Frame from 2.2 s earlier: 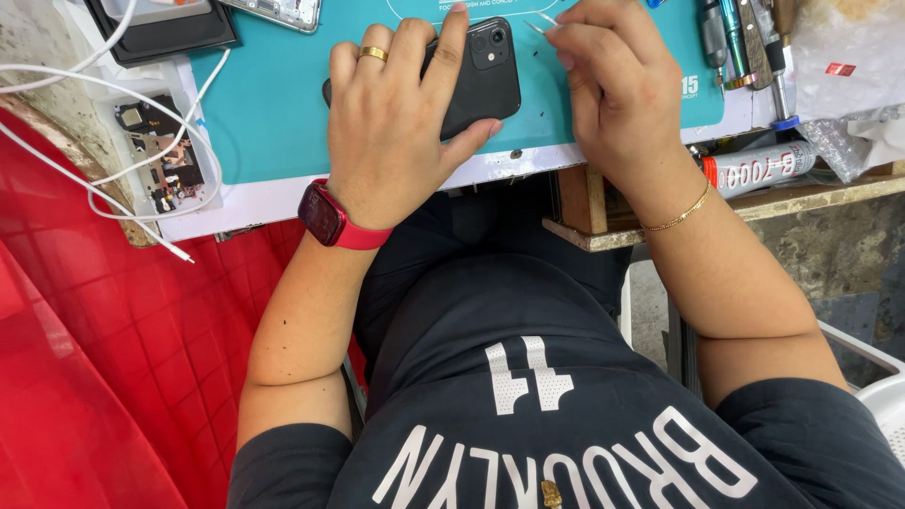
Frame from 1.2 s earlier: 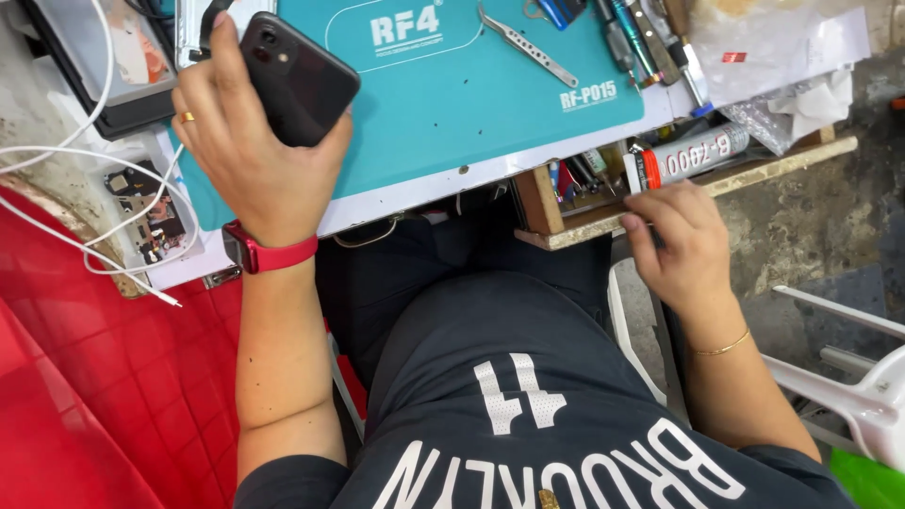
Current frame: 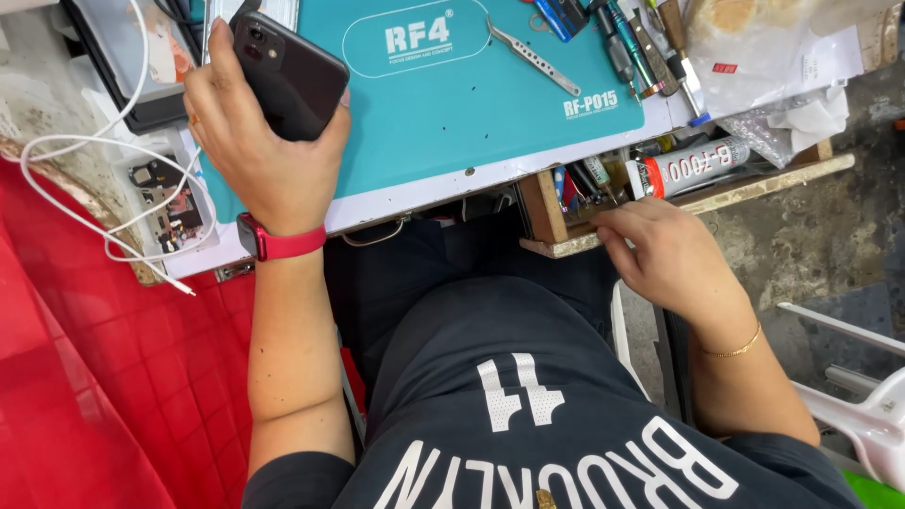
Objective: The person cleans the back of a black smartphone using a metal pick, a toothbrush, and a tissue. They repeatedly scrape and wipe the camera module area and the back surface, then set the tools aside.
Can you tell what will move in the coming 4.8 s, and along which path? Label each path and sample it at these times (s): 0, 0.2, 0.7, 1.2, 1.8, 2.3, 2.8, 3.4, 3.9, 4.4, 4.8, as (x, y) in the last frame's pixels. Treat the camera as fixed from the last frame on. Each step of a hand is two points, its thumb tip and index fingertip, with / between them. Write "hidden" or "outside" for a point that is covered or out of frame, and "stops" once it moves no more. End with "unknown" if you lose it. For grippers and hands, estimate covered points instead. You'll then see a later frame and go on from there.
black smartphone: (287, 79) (290, 79) (282, 79) (277, 78) (73, 140) (155, 166) (144, 210) (139, 213) (152, 214) (142, 216) (136, 213)
metal tweezers: (536, 59) (536, 59) (536, 59) (536, 59) (536, 59) (523, 58) (596, 33) stops
blue and white toothbrush: hidden (566, 190) (603, 176) (639, 139) (515, 158) (551, 57) (592, 94) (539, 102) (552, 115) (546, 176) (449, 199)
left hand: (343, 87)/(219, 27) (344, 88)/(221, 26) (342, 88)/(210, 28) (335, 91)/(204, 29) (178, 103)/outside (243, 161)/outside (239, 186)/(5, 154) (240, 187)/outside (244, 181)/outside (238, 186)/outside (201, 183)/outside
right hand: (606, 233)/(600, 226) (589, 206)/(587, 211) (599, 182)/(616, 197) (651, 173)/(651, 151) (541, 190)/(522, 156) (542, 78)/(563, 72) (600, 116)/(604, 106) (561, 132)/(544, 97) (576, 143)/(559, 110) (574, 216)/(557, 177) (481, 247)/(451, 216)

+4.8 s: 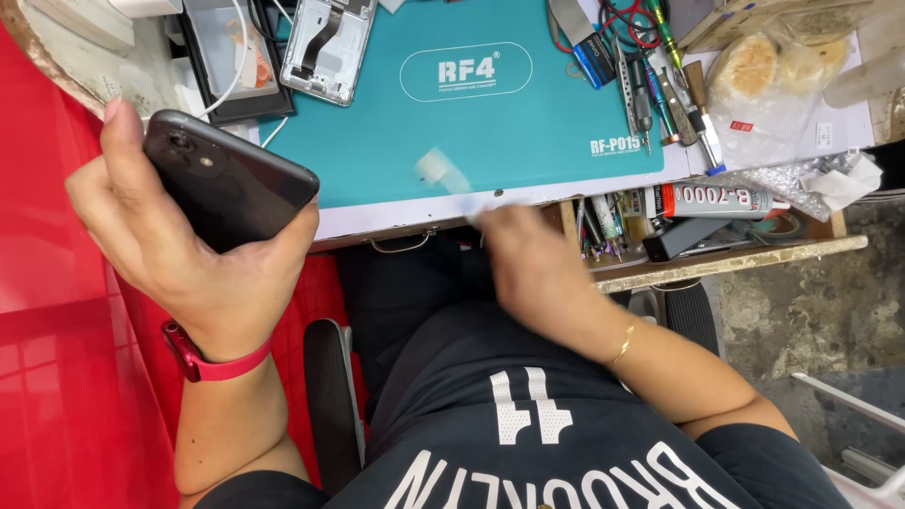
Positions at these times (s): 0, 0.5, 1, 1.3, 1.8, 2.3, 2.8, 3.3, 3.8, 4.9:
black smartphone: (229, 184) (224, 154) (386, 135) (403, 124) (408, 139) (410, 137) (411, 140) (411, 140) (411, 145) (416, 151)
blue and white toothbrush: (481, 215) (450, 322) (500, 267) (556, 132) (558, 128) (558, 128) (554, 134) (581, 81) (618, 34) (579, 90)
left hand: (277, 169)/(110, 113) (288, 156)/(95, 83) (430, 161)/(351, 82) (442, 144)/(391, 85) (447, 162)/(419, 88) (446, 165)/(420, 88) (456, 177)/(416, 94) (456, 179)/(417, 95) (464, 167)/(431, 111) (462, 192)/(433, 114)
right hand: (504, 262)/(480, 231) (490, 324)/(457, 299) (538, 281)/(505, 263) (591, 154)/(566, 125) unknown

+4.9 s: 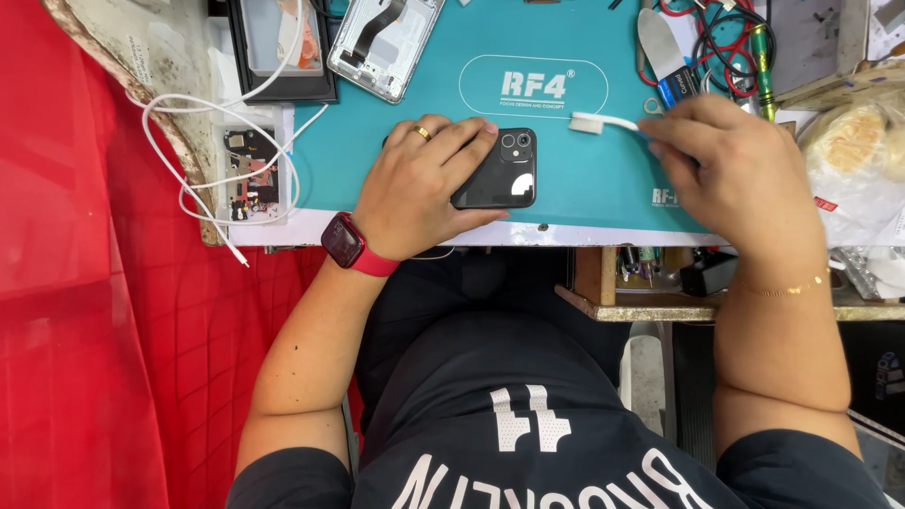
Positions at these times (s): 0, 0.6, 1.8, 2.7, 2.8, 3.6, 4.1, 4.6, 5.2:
blue and white toothbrush: (658, 131) (641, 143) (632, 116) (649, 103) stops
piece of bubble wrap: (872, 272) (872, 272) (872, 272) (872, 272) (872, 272) (881, 262) (856, 269) (731, 277) (731, 277)
right hand: (664, 140)/(649, 129) (659, 140)/(629, 142) (620, 100)/(603, 118) (709, 323)/(698, 310) (749, 320)/(738, 311) (841, 281)/(841, 259) (832, 271)/(872, 258) (798, 273)/(778, 260) (775, 248)/(795, 283)

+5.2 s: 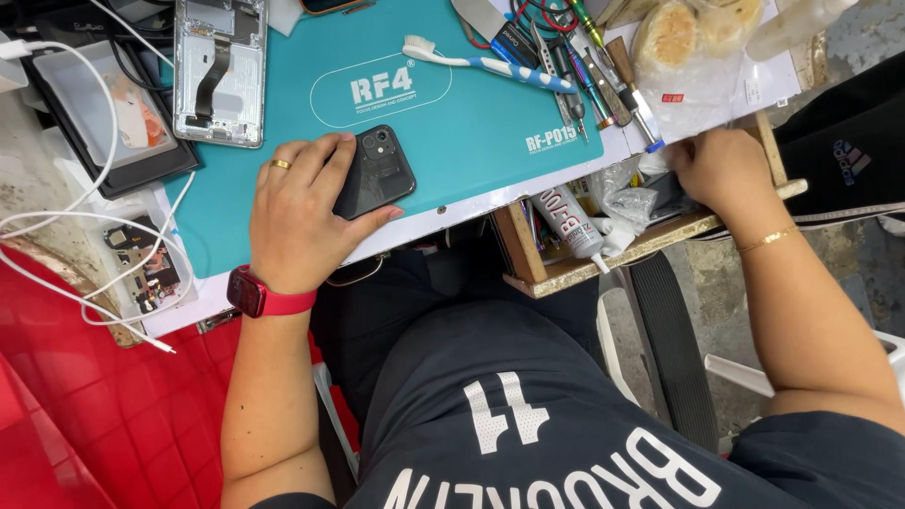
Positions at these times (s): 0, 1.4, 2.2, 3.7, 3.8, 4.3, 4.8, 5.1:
black smartphone: (352, 178) (322, 189) (322, 189) (331, 188) stops
white tissue: (656, 163) (512, 203) (447, 216) (422, 148) stops
left hand: (400, 214)/(351, 140) (480, 230)/(471, 204) (389, 227)/(409, 217) (377, 214)/(338, 137) stops
right hand: (670, 152)/(699, 176) (527, 207)/(530, 176) (439, 206)/(457, 209) (406, 152)/(393, 159) (412, 150)/(398, 157) (408, 155)/(391, 161) (406, 156)/(388, 164) (413, 157)/(392, 163)

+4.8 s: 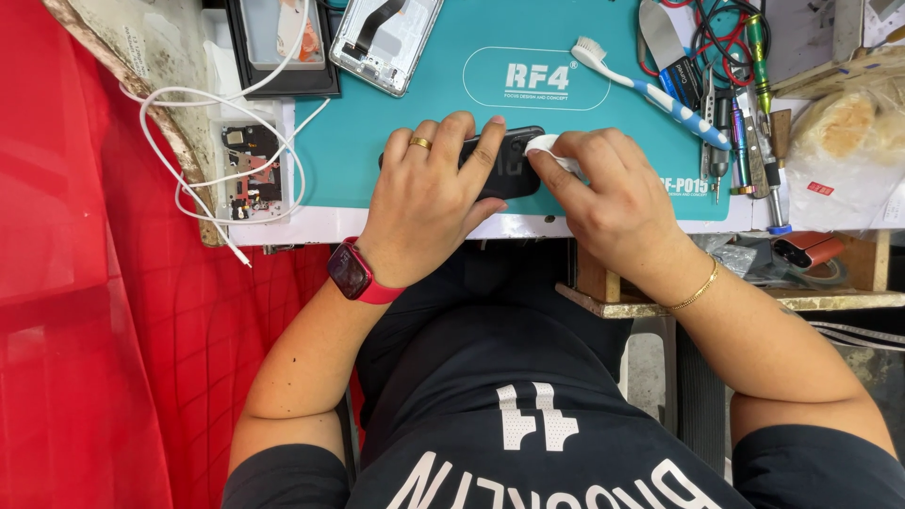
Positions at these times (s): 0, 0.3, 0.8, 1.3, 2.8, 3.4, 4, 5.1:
metal tweezers: hidden hidden hidden hidden (708, 128) (645, 144) (590, 159) (594, 156)
white tissue: (549, 148) (554, 152) (555, 149) (550, 147) (634, 124) stops
left hand: (492, 205)/(499, 123) (493, 204)/(499, 121) (494, 205)/(498, 121) (494, 205)/(497, 120) (513, 218)/(502, 125) stops
right hand: (563, 158)/(538, 159) (571, 162)/(543, 160) (575, 160)/(545, 161) (570, 159)/(542, 162) (801, 170)/(792, 159) (759, 49)/(750, 49) (585, 161)/(578, 150) (601, 157)/(595, 140)

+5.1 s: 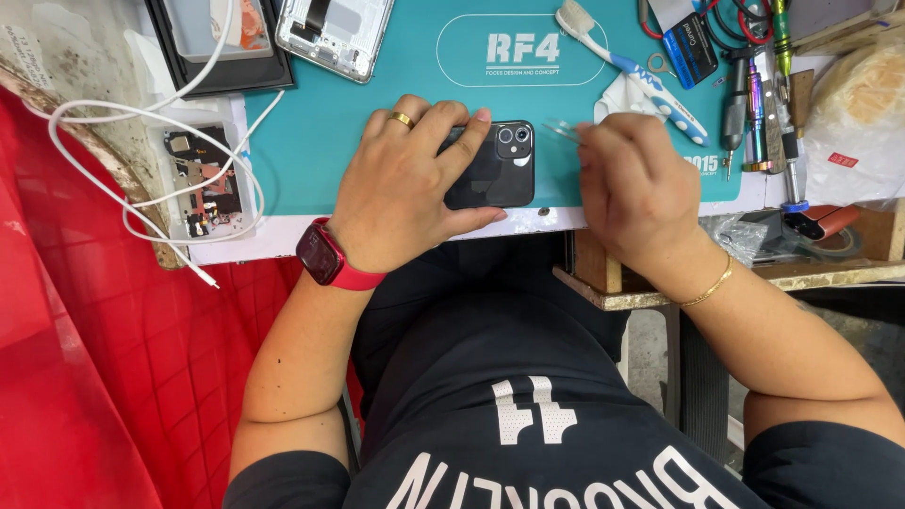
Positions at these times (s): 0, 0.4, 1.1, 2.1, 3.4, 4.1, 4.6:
metal tweezers: (591, 141) (591, 144) (567, 155) (569, 124) (569, 136) (598, 130) (582, 114)
right hand: (599, 144)/(591, 126) (600, 158)/(571, 133) (568, 169)/(547, 151) (577, 118)/(544, 125) (593, 138)/(551, 132) (623, 127)/(586, 122) (597, 95)/(548, 111)

